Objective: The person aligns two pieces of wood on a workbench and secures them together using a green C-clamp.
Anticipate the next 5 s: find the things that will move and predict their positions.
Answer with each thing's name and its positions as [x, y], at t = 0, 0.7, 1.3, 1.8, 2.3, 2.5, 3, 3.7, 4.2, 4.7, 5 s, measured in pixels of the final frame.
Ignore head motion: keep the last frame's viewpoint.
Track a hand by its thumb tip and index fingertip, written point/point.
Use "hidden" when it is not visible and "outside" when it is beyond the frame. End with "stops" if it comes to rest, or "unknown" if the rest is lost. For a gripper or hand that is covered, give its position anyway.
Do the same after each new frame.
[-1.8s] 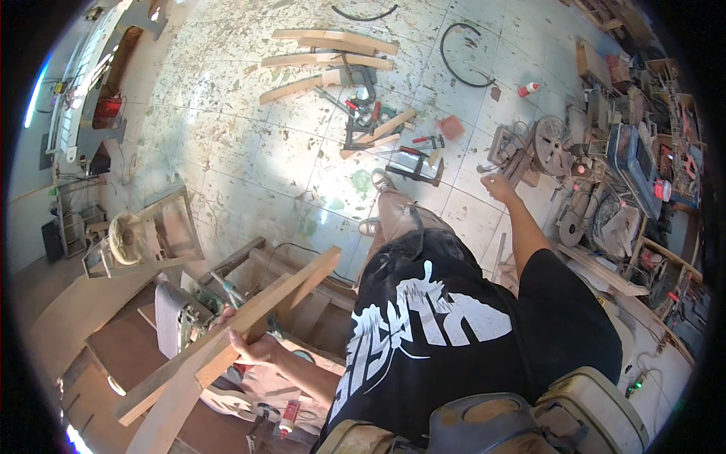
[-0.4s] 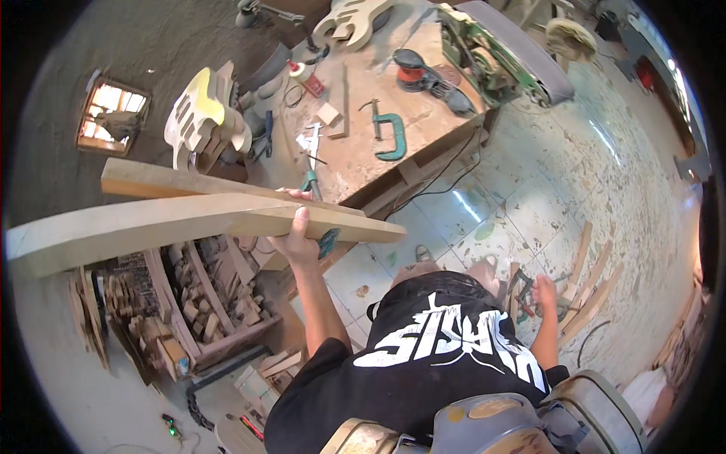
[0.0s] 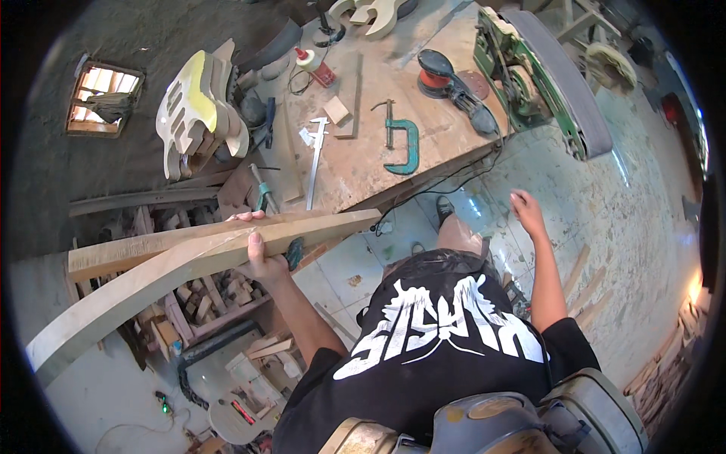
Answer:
long curved wooden pieces clamped together: [216, 250] [217, 252] [247, 166] [384, 171] [491, 253] [492, 262] [466, 250] [454, 245] [470, 241] [224, 176] [182, 99]
short wooden block: [451, 331] [451, 331] [451, 331] [451, 331] [451, 331] [451, 331] [451, 331] [463, 311] [482, 331] [518, 310] [494, 226]
left hand: [256, 236]/[236, 215] [246, 237]/[222, 223] [245, 164]/[237, 136] [360, 131]/[368, 100] [518, 245]/[525, 207] [519, 256]/[525, 226] [508, 239]/[509, 214] [494, 230]/[492, 204] [476, 258]/[472, 211] [313, 203]/[292, 151] [293, 133]/[274, 114]
right hand: [512, 196]/[511, 194] [438, 149]/[438, 147] [513, 284]/[510, 287] [442, 356]/[434, 357] [464, 360]/[462, 360] [460, 356]/[457, 356] [469, 319]/[473, 322] [471, 313]/[465, 316] [491, 334]/[483, 332] [514, 308]/[511, 310] [492, 230]/[496, 225]

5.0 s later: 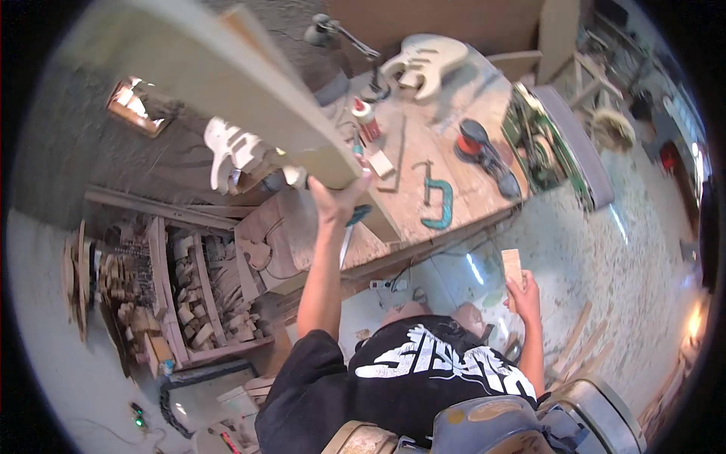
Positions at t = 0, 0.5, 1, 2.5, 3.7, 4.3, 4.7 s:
long curved wooden pieces clamped together: [267, 113] [289, 98] [317, 81] [324, 71] [267, 111] [251, 131] [259, 118]
short wooden block: [513, 276] [419, 172] [354, 142] [349, 150] [326, 171] [325, 180] [326, 174]
left hand: [365, 172]/[349, 152] [365, 144]/[355, 138] [372, 147]/[358, 129] [323, 183]/[353, 162] [335, 180]/[350, 139] [340, 185]/[344, 143] [339, 180]/[343, 135]
right hand: [511, 279]/[513, 276] [447, 188]/[433, 161] [379, 143]/[375, 123] [337, 164]/[337, 161] [361, 177]/[369, 155] [362, 185]/[368, 158] [362, 177]/[368, 153]

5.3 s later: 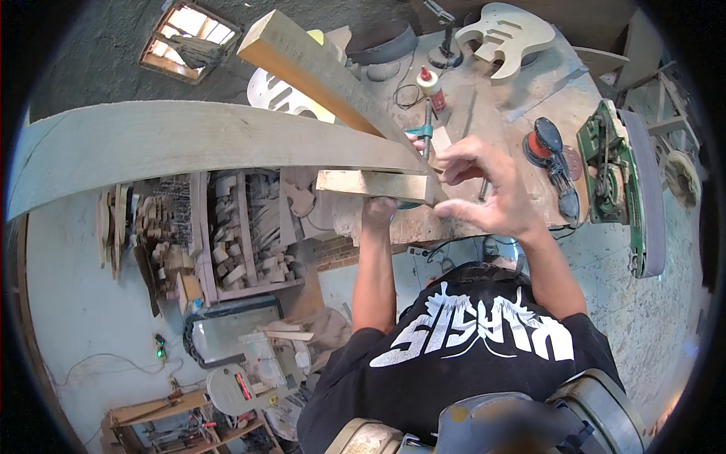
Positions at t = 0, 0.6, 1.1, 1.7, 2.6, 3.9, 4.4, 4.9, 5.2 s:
long curved wooden pieces clamped together: [289, 134] [290, 104] [294, 83] [292, 97] [346, 161] [301, 217] [345, 182] [317, 178] [316, 160]
short wooden block: [374, 185] [376, 184] [376, 173] [369, 174] [367, 199] [389, 234] [376, 216] [365, 221] [368, 213]
green C-clamp: [484, 190] [484, 190] [484, 190] [484, 190] [484, 190] [496, 216] [497, 225] [509, 185] [512, 266]
left hand: [389, 207]/[392, 127] [391, 177]/[404, 126] [400, 194]/[400, 128] [390, 195]/[389, 122] [357, 189]/[386, 138] [345, 196]/[376, 164] [365, 233]/[379, 153] [376, 241]/[382, 156] [377, 235]/[385, 151]
right hand: [437, 207]/[442, 163] [439, 194]/[431, 195] [438, 187]/[435, 183] [421, 190]/[423, 166] [510, 140]/[510, 139] [516, 184]/[508, 179] [525, 210]/[527, 208] [552, 205]/[555, 201] [546, 248]/[555, 253]

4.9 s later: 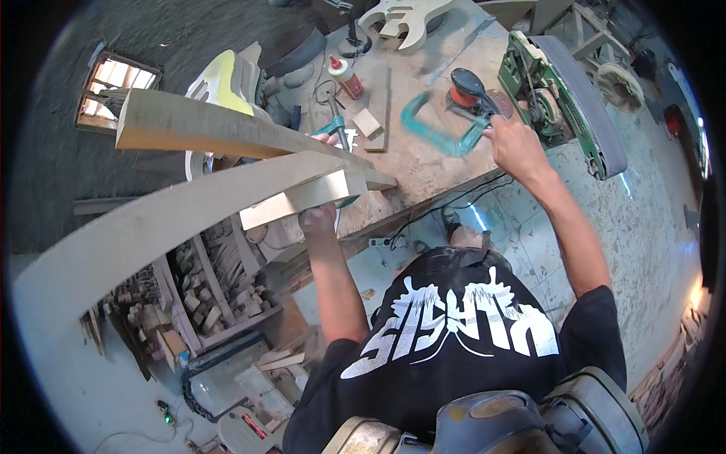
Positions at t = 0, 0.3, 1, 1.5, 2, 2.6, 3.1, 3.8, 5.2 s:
long curved wooden pieces clamped together: [244, 168] [239, 151] [241, 112] [256, 74] [271, 76] [272, 75] [274, 74] [272, 77] [240, 98]
short wooden block: [301, 199] [301, 189] [307, 172] [312, 152] [308, 146] [304, 137] [305, 135] [304, 137] [297, 147]
green C-clamp: [440, 134] [471, 215] [506, 157] [497, 176] [469, 211] [483, 205] [469, 197] [468, 192] [455, 159]
left hand: [315, 211]/[303, 135] [313, 204]/[305, 129] [323, 183]/[312, 125] [329, 156]/[317, 121] [321, 147]/[324, 116] [319, 136]/[323, 113] [318, 133]/[318, 107] [318, 135]/[320, 111] [308, 150]/[310, 100]
right hand: [490, 139]/[491, 135] [499, 183]/[511, 186] [530, 181]/[536, 182] [518, 181]/[528, 180] [507, 179]/[519, 181] [504, 184]/[516, 184] [513, 171]/[523, 178] [518, 166]/[527, 177] [451, 169]/[452, 155]

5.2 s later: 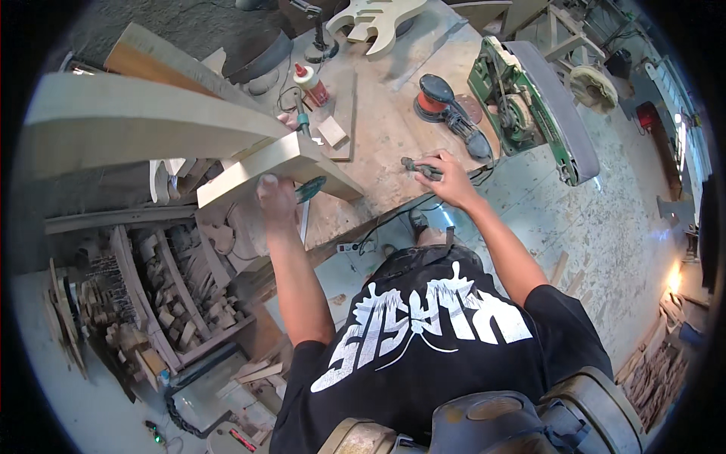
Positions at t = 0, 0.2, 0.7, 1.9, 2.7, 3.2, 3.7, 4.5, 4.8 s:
long curved wooden pieces clamped together: [198, 119] [197, 134] [185, 168] [157, 114] [209, 125] [218, 131] [221, 122] [218, 121] [218, 117]
short wooden block: [259, 169] [252, 175] [254, 186] [255, 165] [254, 167] [249, 169] [250, 162] stops
green C-clamp: [422, 169] [422, 158] [405, 171] [340, 126] [425, 149] [410, 184] stops
left hand: [271, 174]/[272, 116] [266, 182]/[264, 121] [262, 194]/[261, 128] [275, 173]/[276, 117] [264, 177]/[262, 118] [256, 181]/[255, 118] [256, 174]/[258, 112] stops
right hand: [418, 178]/[419, 163] [421, 165]/[418, 155] [422, 174]/[416, 165] [351, 166]/[341, 156] [439, 137]/[436, 137] [424, 196]/[425, 197] [446, 198]/[451, 198] [445, 210]/[454, 204] [437, 209]/[445, 211]

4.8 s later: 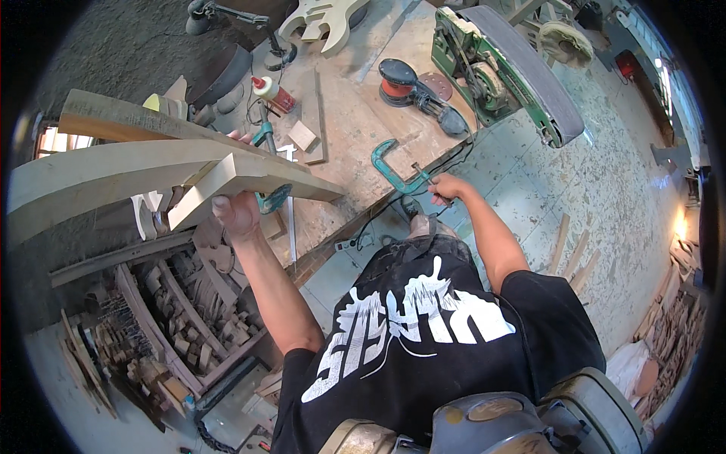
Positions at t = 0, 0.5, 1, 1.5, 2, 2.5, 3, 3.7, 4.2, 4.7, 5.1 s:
long curved wooden pieces clamped together: [176, 157] [178, 155] [176, 156] [178, 155] [174, 159] [133, 177] [155, 201] [121, 167] [115, 134] [124, 119] [136, 111]
short wooden block: [216, 190] [217, 189] [216, 189] [214, 188] [214, 190] [216, 204] [222, 219] [219, 207] [225, 202] [229, 196] [240, 193]
green C-clamp: [396, 177] [396, 175] [395, 173] [394, 175] [390, 173] [388, 171] [378, 173] [395, 77] [285, 100] [271, 138] [274, 148]
left hand: [219, 201]/[217, 138] [218, 200]/[217, 137] [219, 199]/[217, 136] [218, 199]/[216, 135] [218, 202]/[218, 138] [230, 217]/[225, 145] [231, 238]/[222, 156] [236, 222]/[226, 144] [248, 210]/[229, 148] [260, 193]/[234, 148] [265, 189]/[235, 154]
right hand: [424, 194]/[432, 195] [423, 190]/[432, 192] [422, 186]/[429, 185] [424, 183]/[431, 184] [416, 177]/[421, 175] [416, 166]/[409, 169] [394, 179]/[388, 184] [399, 113]/[400, 101] [306, 181]/[312, 157] [262, 210]/[279, 189] [265, 217]/[280, 197]

